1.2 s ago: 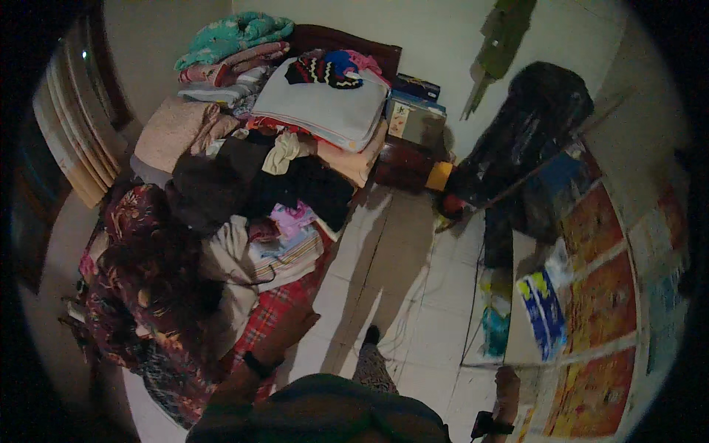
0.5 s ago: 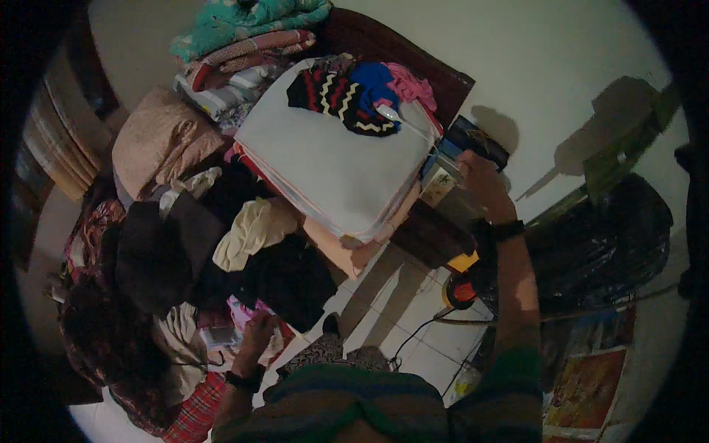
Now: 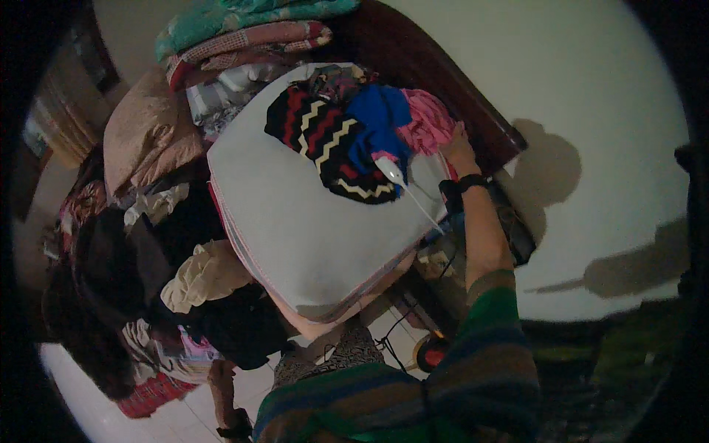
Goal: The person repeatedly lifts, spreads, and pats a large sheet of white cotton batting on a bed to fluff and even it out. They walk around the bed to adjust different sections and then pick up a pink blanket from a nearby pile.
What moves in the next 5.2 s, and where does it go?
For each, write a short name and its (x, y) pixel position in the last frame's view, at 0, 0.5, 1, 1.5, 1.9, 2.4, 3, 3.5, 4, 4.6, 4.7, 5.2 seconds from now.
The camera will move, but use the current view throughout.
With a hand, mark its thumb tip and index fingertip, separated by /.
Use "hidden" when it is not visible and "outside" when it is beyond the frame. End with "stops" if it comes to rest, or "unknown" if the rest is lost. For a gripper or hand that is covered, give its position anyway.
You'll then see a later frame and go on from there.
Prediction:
pink checked sheet: (429, 120) (442, 96) (485, 7) (151, 373) outside outside hidden (77, 381) hidden hidden hidden hidden
left hand: (225, 362)/(227, 365) (263, 375)/(265, 378) (239, 385)/(242, 383) (187, 410)/(173, 395) outside unknown
right hand: (442, 143)/(457, 119) (466, 84)/(473, 74) outside (145, 372)/(119, 367) (119, 399)/(119, 405) unknown

